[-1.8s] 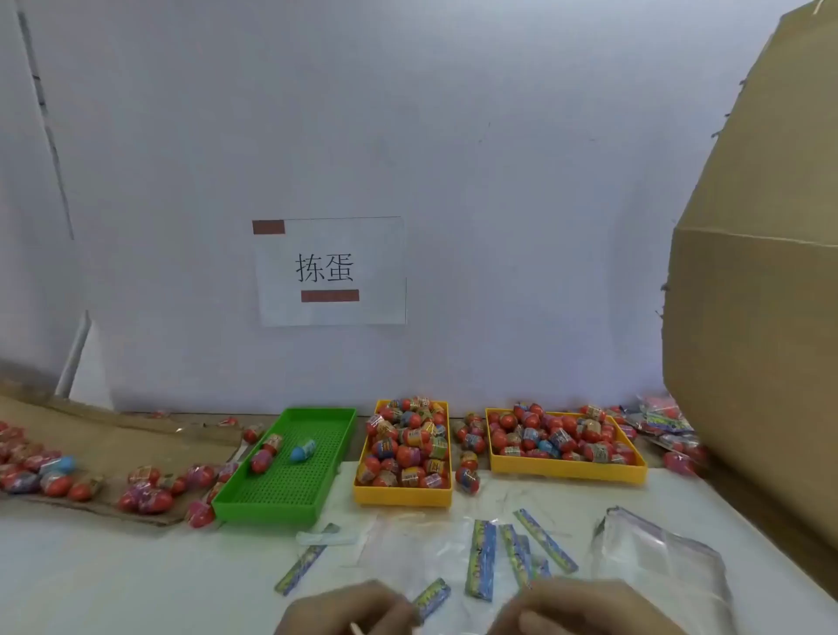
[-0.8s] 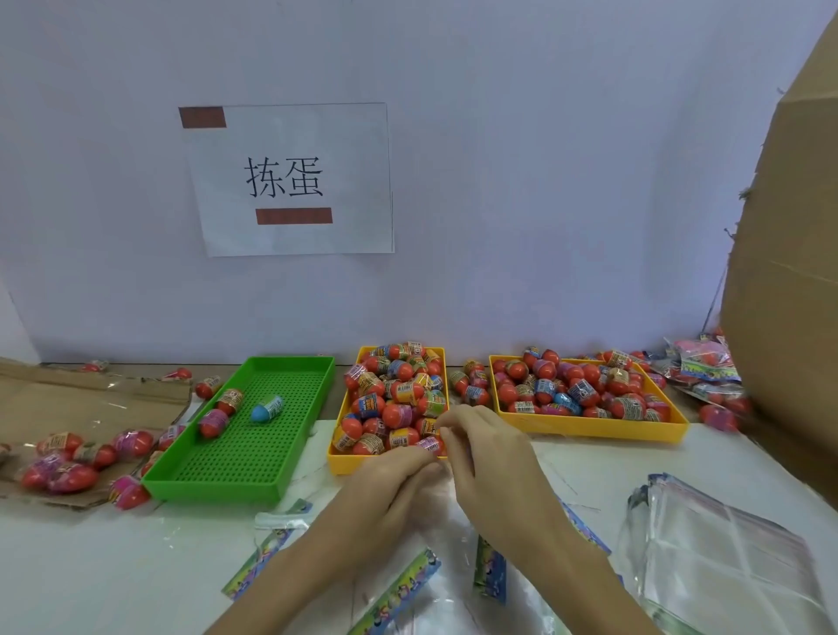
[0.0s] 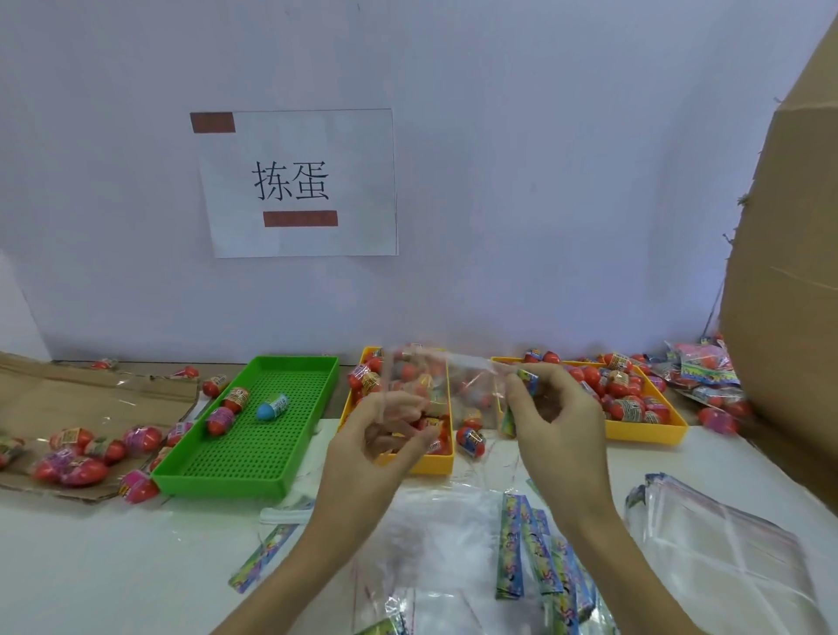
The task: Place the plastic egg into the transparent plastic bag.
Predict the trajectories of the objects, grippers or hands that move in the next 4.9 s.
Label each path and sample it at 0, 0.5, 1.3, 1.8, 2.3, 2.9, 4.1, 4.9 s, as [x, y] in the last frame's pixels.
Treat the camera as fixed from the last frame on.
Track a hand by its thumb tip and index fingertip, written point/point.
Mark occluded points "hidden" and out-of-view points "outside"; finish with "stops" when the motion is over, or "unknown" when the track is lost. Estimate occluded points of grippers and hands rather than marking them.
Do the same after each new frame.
clear plastic bag with colorful header: [448, 390] [416, 426] [426, 476] [415, 495] [416, 521] [363, 429] [394, 468] [386, 463]
red plastic egg with green-gold label: hidden hidden hidden hidden hidden hidden [406, 395] [375, 444]
left hand: [434, 430]/[421, 405] [402, 406]/[376, 451] [401, 415]/[423, 414] [439, 443]/[445, 407] [455, 474]/[457, 428] [378, 410]/[374, 396] [421, 433]/[411, 398] [413, 429]/[409, 405]
right hand: [509, 376]/[505, 382] [500, 368]/[476, 364] [446, 417]/[449, 386] [434, 446]/[433, 435] [425, 457]/[422, 457] [465, 371]/[443, 355] [423, 402]/[414, 372] [406, 414]/[380, 416]

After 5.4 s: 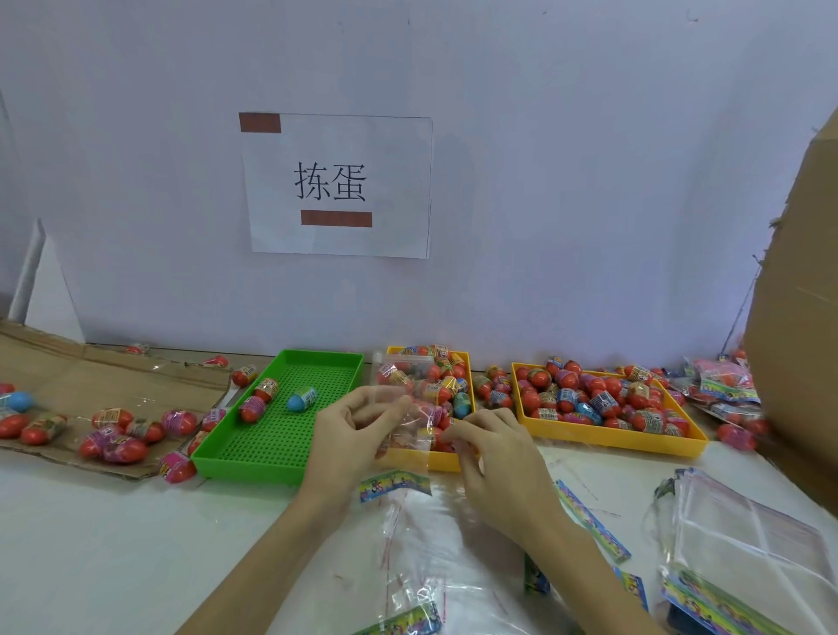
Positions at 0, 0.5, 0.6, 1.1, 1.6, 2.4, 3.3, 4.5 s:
clear plastic bag with colorful header: [403, 426] [409, 429] [409, 430] [416, 447] [425, 456] [428, 463] [396, 444] [434, 465]
red plastic egg with green-gold label: hidden hidden hidden hidden hidden [412, 458] [379, 467] hidden
red plastic egg with pink label: hidden hidden hidden [466, 382] [437, 415] [436, 459] [405, 454] [450, 477]
red plastic egg with yellow label: hidden hidden hidden hidden hidden hidden [444, 435] [449, 388]
left hand: [410, 402]/[405, 395] [414, 408]/[408, 394] [414, 409]/[408, 395] [436, 417]/[431, 404] [450, 435]/[443, 399] [443, 432]/[443, 406] [425, 417]/[398, 396] [464, 438]/[442, 398]
right hand: [457, 439]/[440, 436] [464, 461]/[440, 435] [459, 442]/[438, 421] [466, 399]/[482, 362] [456, 416]/[435, 391] [444, 427]/[427, 405] [435, 443]/[427, 428] [455, 402]/[463, 371]

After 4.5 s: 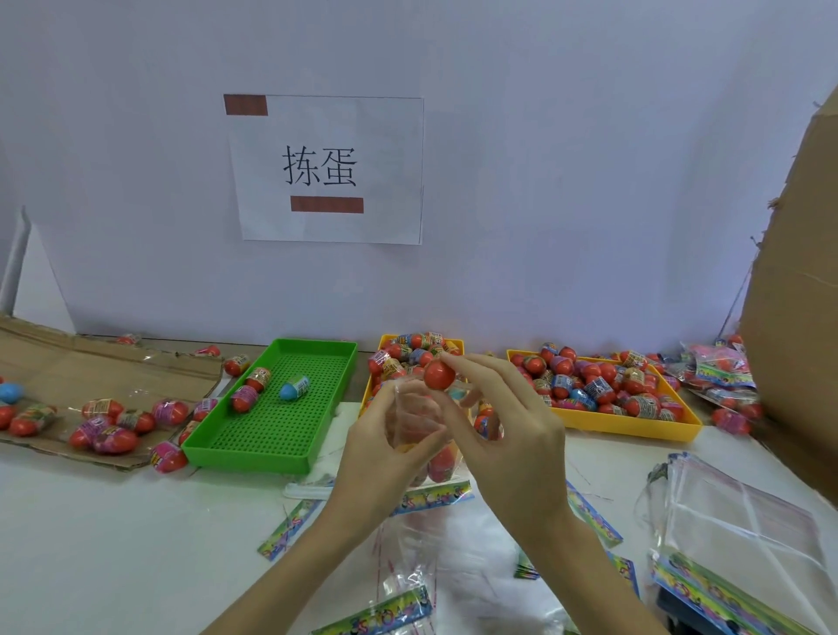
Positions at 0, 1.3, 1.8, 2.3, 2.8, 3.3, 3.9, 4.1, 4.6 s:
clear plastic bag with colorful header: [426, 452] [392, 442] [405, 445] [416, 457] [413, 453] [416, 452] [416, 450] [420, 446] [428, 466]
red plastic egg with green-gold label: hidden [380, 467] [394, 472] [396, 473] [398, 473] [400, 473] [399, 470] [400, 468] [411, 487]
red plastic egg with pink label: [441, 463] [407, 451] [416, 465] [421, 471] [423, 471] [424, 467] [424, 470] [428, 469] [439, 492]
red plastic egg with yellow label: [439, 374] hidden hidden hidden hidden hidden [410, 430] [413, 437] [423, 452]
red plastic egg with purple label: hidden hidden [469, 376] [422, 402] [427, 415] [433, 421] [439, 428] [441, 430] [450, 455]
left hand: [456, 425]/[433, 384] [416, 404]/[388, 382] [440, 423]/[414, 391] [434, 430]/[423, 392] [437, 430]/[426, 393] [435, 426]/[422, 391] [439, 420]/[422, 390] [421, 398]/[424, 391] [399, 386]/[414, 391]
right hand: [445, 388]/[453, 357] [427, 433]/[415, 422] [464, 381]/[468, 352] [424, 419]/[426, 390] [426, 416]/[421, 404] [431, 423]/[421, 405] [437, 422]/[435, 410] [445, 419]/[435, 407] [465, 400]/[455, 394]

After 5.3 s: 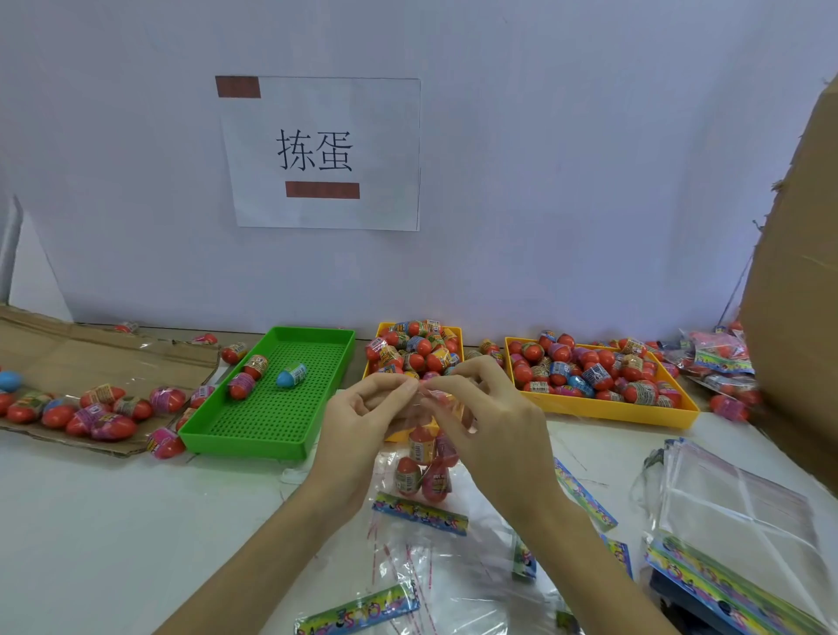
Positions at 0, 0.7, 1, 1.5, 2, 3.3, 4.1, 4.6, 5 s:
clear plastic bag with colorful header: [424, 461] [420, 463] [423, 457] [426, 463] [428, 467] [402, 422] [434, 445] [443, 428] [439, 431]
red plastic egg with green-gold label: [407, 477] [405, 471] [408, 471] [411, 475] [414, 476] [381, 442] [418, 460] [426, 445] [419, 443]
red plastic egg with pink label: [436, 483] [433, 482] [435, 479] [438, 483] [441, 482] [404, 446] [445, 457] [458, 439] [451, 441]
red plastic egg with yellow label: [422, 445] [425, 444] [424, 442] [430, 445] [432, 446] [391, 410] [423, 426] [428, 405] [422, 406]
red plastic egg with purple label: [446, 449] [449, 452] [449, 446] [453, 450] [454, 452] [418, 412] [449, 421] [458, 401] [454, 407]
left hand: [416, 385]/[420, 385] [434, 401]/[432, 392] [428, 398]/[428, 383] [430, 404]/[433, 384] [435, 407]/[438, 383] [375, 373]/[371, 361] [406, 396]/[404, 389] [393, 386]/[401, 369] [393, 386]/[399, 371]
right hand: [429, 395]/[431, 385] [442, 389]/[446, 392] [441, 391]/[443, 385] [445, 392]/[443, 382] [447, 389]/[450, 389] [474, 395]/[456, 387] [464, 387]/[458, 391] [479, 370]/[468, 355] [478, 374]/[467, 375]

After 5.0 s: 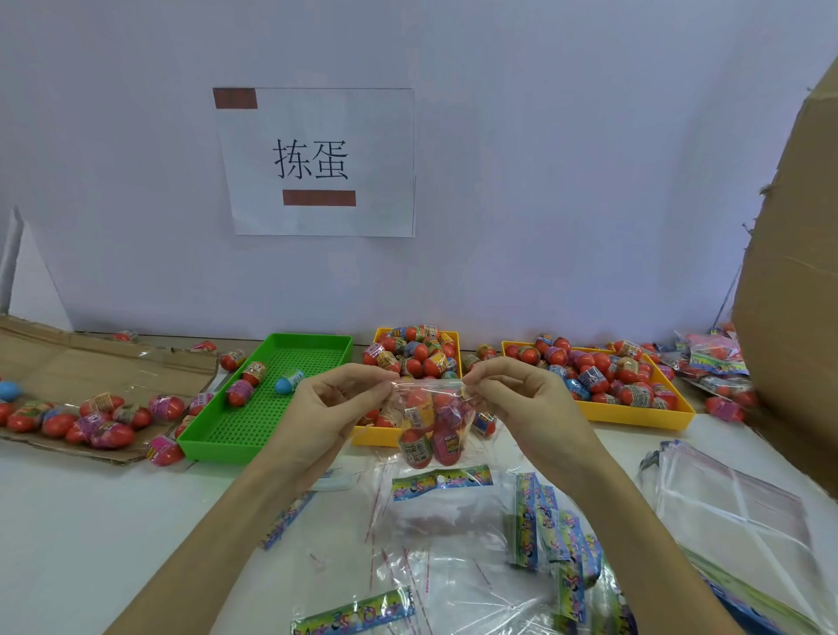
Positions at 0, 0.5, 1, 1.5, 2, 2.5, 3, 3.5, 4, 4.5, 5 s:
clear plastic bag with colorful header: [435, 436] [433, 439] [435, 428] [432, 429] [436, 424] [428, 415] [429, 410] [425, 419] [411, 385] [431, 372] [456, 393]
red plastic egg with green-gold label: [415, 448] [414, 449] [417, 439] [412, 441] [416, 439] [409, 430] [426, 433] [419, 445] [426, 401] [450, 383] [445, 366]
red plastic egg with pink label: [446, 445] [444, 445] [446, 436] [443, 437] [447, 435] [439, 426] [445, 414] [430, 415] [423, 374] [438, 358] hidden
red plastic egg with yellow label: [418, 411] [417, 419] [419, 409] [416, 409] [419, 403] [412, 393] [402, 407] [408, 402] [414, 397] [420, 392] [438, 402]
red plastic egg with purple label: [449, 411] [448, 416] [448, 407] [448, 406] [450, 399] [442, 391] [424, 381] [409, 395] [392, 377] [406, 363] [474, 379]
left hand: [389, 392]/[395, 377] [380, 402]/[392, 399] [398, 399]/[399, 384] [396, 396]/[394, 371] [409, 389]/[415, 387] [393, 383]/[408, 380] [402, 420]/[412, 368] [399, 384]/[406, 376] [376, 362]/[389, 364] [404, 415]/[397, 360] [405, 426]/[443, 371]
right hand: [472, 378]/[462, 379] [476, 389]/[460, 390] [476, 376]/[457, 381] [467, 381]/[463, 371] [468, 372]/[467, 356] [460, 378]/[454, 389] [454, 384]/[442, 384] [454, 385]/[455, 396] [435, 404]/[436, 414] [484, 377]/[473, 409] [459, 383]/[450, 377]

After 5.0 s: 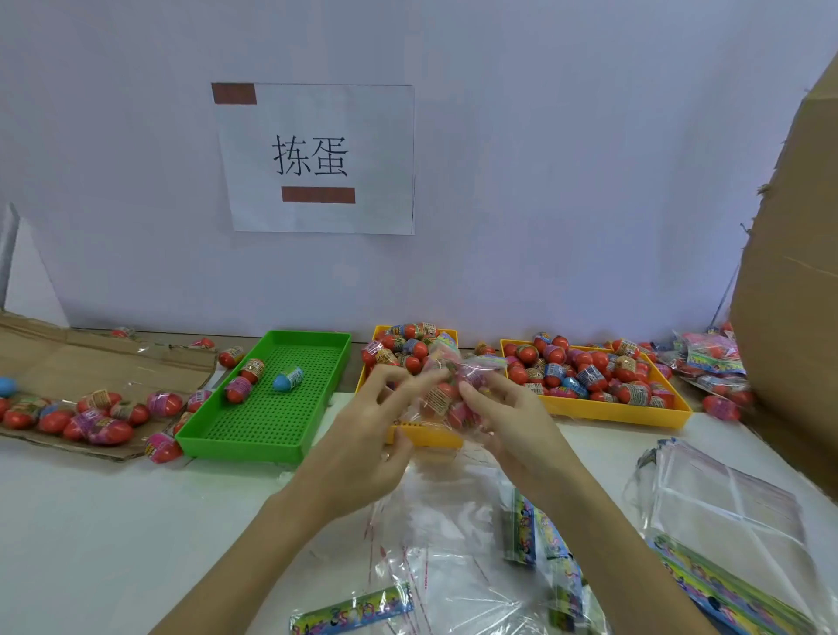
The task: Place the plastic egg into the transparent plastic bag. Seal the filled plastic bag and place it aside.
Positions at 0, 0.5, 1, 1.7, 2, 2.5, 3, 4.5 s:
clear plastic bag with colorful header: [456, 390] [446, 374] [641, 318] [752, 411] stops
red plastic egg with green-gold label: [444, 364] [426, 361] [659, 315] hidden hidden hidden hidden hidden
clear plastic bag with colorful header: hidden [462, 510] [462, 510] [462, 510] [457, 488] [464, 394] [451, 380] [433, 451]
left hand: [404, 423]/[442, 368] [410, 392]/[404, 367] [389, 379]/[399, 379] [470, 514]/[478, 482] [443, 441]/[449, 446] [410, 379]/[418, 385] [401, 389]/[403, 402] [401, 360]/[424, 369]
right hand: [458, 381]/[449, 375] [456, 379]/[447, 364] [569, 337]/[580, 346] [498, 403]/[474, 401] [441, 403]/[438, 409] [485, 372]/[481, 400] [480, 376]/[501, 353] [432, 394]/[449, 404]

